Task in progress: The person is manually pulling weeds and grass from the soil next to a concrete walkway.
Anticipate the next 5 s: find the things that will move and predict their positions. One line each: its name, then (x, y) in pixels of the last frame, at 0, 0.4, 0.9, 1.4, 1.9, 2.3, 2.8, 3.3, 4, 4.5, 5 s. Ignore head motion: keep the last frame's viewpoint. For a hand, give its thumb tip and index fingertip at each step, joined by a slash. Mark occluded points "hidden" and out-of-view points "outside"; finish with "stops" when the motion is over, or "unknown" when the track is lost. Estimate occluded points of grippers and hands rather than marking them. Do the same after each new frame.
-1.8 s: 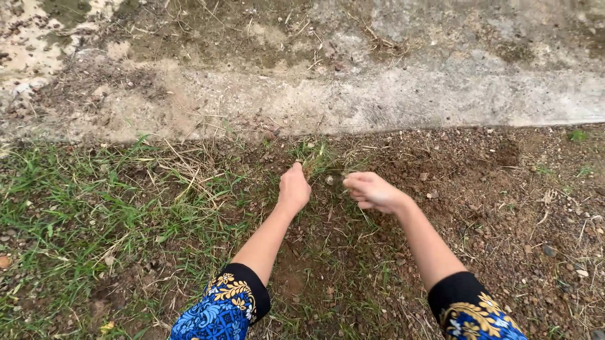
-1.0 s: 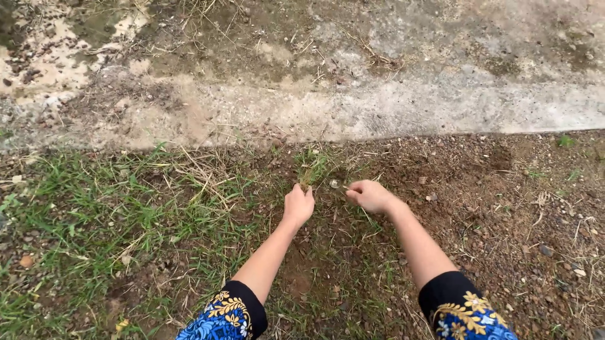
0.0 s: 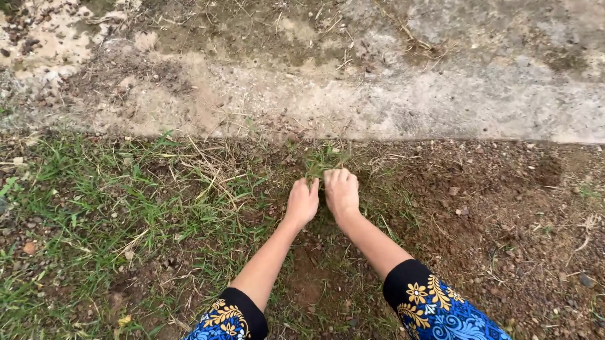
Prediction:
bunch of grass and weeds: (311, 171) (309, 174) (314, 179) (304, 193) (305, 208) (263, 205) (180, 212) (177, 198) (193, 193) (204, 201) (220, 205)
left hand: (316, 179)/(308, 184) (314, 182)/(305, 185) (316, 191)/(307, 192) (305, 207)/(300, 208) (310, 223)/(303, 226) (276, 213)/(273, 222) (192, 226)/(193, 224) (190, 209)/(183, 210) (195, 212)/(191, 206) (204, 223)/(204, 216) (217, 222)/(213, 215)
right hand: (335, 187)/(338, 176) (339, 185)/(338, 185) (334, 199)/(339, 195) (331, 216)/(331, 215) (334, 227)/(333, 227) (271, 252)/(270, 230) (243, 281)/(212, 281) (229, 228)/(223, 222) (237, 205)/(237, 206) (231, 218)/(232, 212) (237, 221)/(240, 212)

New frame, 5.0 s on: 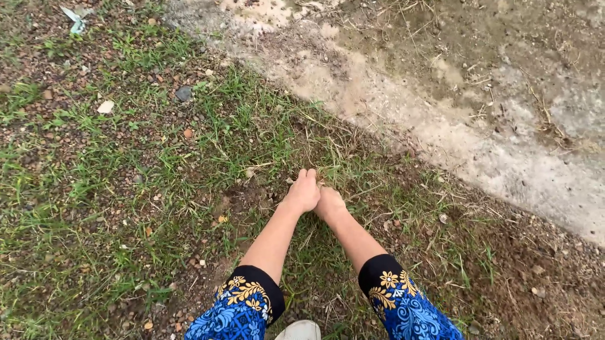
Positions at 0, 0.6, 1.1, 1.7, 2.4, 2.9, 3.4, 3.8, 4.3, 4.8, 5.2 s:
bunch of grass and weeds: (327, 176) (331, 178) (346, 181) (367, 179) (280, 163) (239, 129) (244, 120) (240, 115) (241, 122) (238, 124) (242, 117)
left hand: (319, 187)/(316, 181) (323, 190)/(320, 184) (333, 195)/(333, 185) (376, 191)/(373, 187) (296, 183)/(271, 173) (246, 147)/(235, 138) (242, 131)/(238, 130) (239, 125)/(234, 126) (241, 133)/(236, 133) (239, 133)/(234, 134) (244, 127)/(237, 128)
right hand: (316, 199)/(319, 194) (316, 204)/(319, 201) (333, 219)/(334, 220) (372, 178)/(362, 182) (325, 200)/(324, 189) (332, 193)/(329, 192) (289, 181)/(285, 173) (283, 153)/(281, 134) (296, 167)/(297, 170) (296, 164)/(297, 166) (306, 136)/(309, 147)

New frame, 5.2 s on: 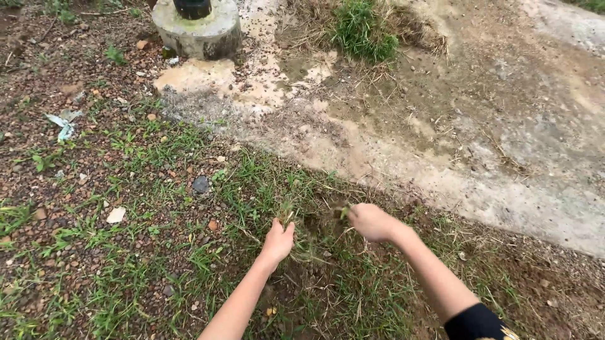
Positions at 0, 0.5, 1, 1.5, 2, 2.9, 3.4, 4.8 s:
bunch of grass and weeds: (286, 213) (295, 216) (293, 218) (265, 204) (275, 201) (275, 204) (278, 211) (310, 237)
left hand: (296, 225)/(279, 223) (303, 230)/(287, 224) (308, 217)/(287, 231) (270, 212)/(256, 213) (283, 210)/(268, 208) (280, 218)/(267, 216) (285, 223)/(271, 225) (316, 255)/(302, 242)
right hand: (350, 220)/(350, 227) (317, 222)/(322, 233) (329, 239)/(330, 244) (304, 222)/(292, 205) (290, 195)/(309, 186) (305, 212)/(309, 219) (330, 230)/(334, 232) (347, 258)/(349, 262)

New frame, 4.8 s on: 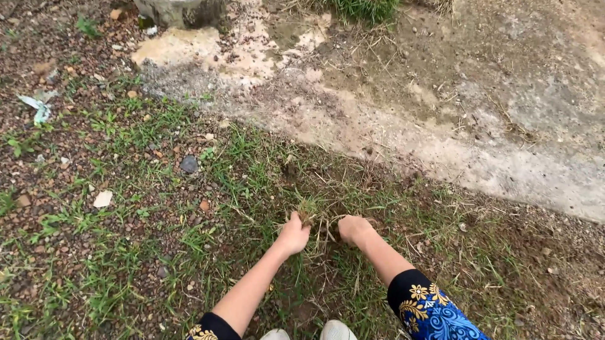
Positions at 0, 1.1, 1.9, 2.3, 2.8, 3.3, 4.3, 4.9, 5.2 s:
bunch of grass and weeds: (306, 212) (312, 222) (316, 221) (319, 214) (330, 227) (324, 214) (317, 217) (345, 221) (350, 236)
left hand: (312, 231)/(298, 218) (313, 244)/(301, 228) (315, 243)/(303, 228) (322, 236)/(309, 220) (347, 241)/(327, 241) (334, 226)/(311, 222) (331, 229)/(309, 226) (355, 237)/(330, 228) (353, 254)/(333, 234)
right hand: (346, 233)/(349, 237) (341, 236)/(345, 228) (342, 243)/(342, 244) (340, 243)/(338, 248) (349, 249)/(345, 262) (368, 233)/(362, 248) (354, 234)/(358, 247) (365, 267)/(379, 260) (366, 291)/(382, 268)

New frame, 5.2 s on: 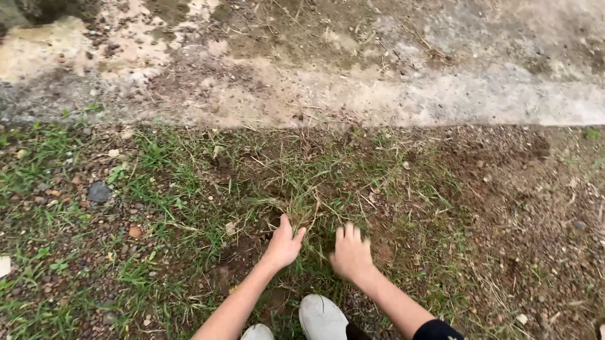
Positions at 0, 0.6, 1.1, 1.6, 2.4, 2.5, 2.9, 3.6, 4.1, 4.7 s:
bunch of grass and weeds: (299, 211) (313, 215) (320, 219) (321, 220) (367, 231) (370, 237) (361, 238) (384, 257) (382, 245) (385, 256)
left hand: (305, 228)/(283, 213) (317, 235)/(302, 222) (331, 239)/(310, 228) (324, 237)/(305, 228) (375, 251)/(355, 230) (378, 256)/(357, 236) (367, 261)/(350, 246) (388, 275)/(369, 259) (389, 260)/(367, 245) (398, 287)/(370, 252)
right hand: (330, 256)/(340, 229) (348, 238)/(354, 229) (355, 250)/(351, 253) (370, 251)/(371, 264) (390, 285)/(384, 268) (380, 292)/(381, 293) (384, 300)/(384, 302) (417, 290)/(402, 299) (395, 297)/(403, 301) (382, 311)/(384, 319)

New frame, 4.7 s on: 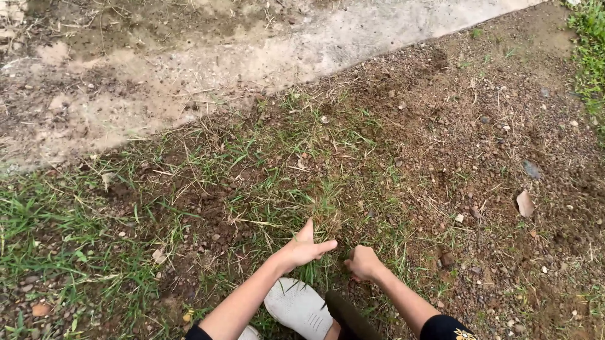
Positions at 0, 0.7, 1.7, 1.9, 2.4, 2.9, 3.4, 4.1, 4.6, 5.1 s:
bunch of grass and weeds: (322, 217) (336, 234) (339, 228) (338, 228) (335, 227) (338, 225) (338, 226) (341, 228) (338, 228) (340, 218)
left hand: (338, 243)/(309, 217) (341, 254)/(327, 238) (337, 249)/(324, 236) (335, 246)/(323, 235) (332, 245)/(319, 234) (337, 243)/(323, 232) (336, 247)/(324, 235) (340, 249)/(329, 238) (342, 251)/(326, 236) (345, 236)/(330, 227)
right hand: (344, 262)/(347, 269) (358, 269)/(357, 267) (347, 256)/(355, 257) (353, 253)/(356, 254) (358, 256)/(358, 257) (386, 225)/(387, 228) (362, 246)/(377, 247) (371, 255)/(373, 262) (377, 253)/(373, 262) (391, 256)/(397, 259)

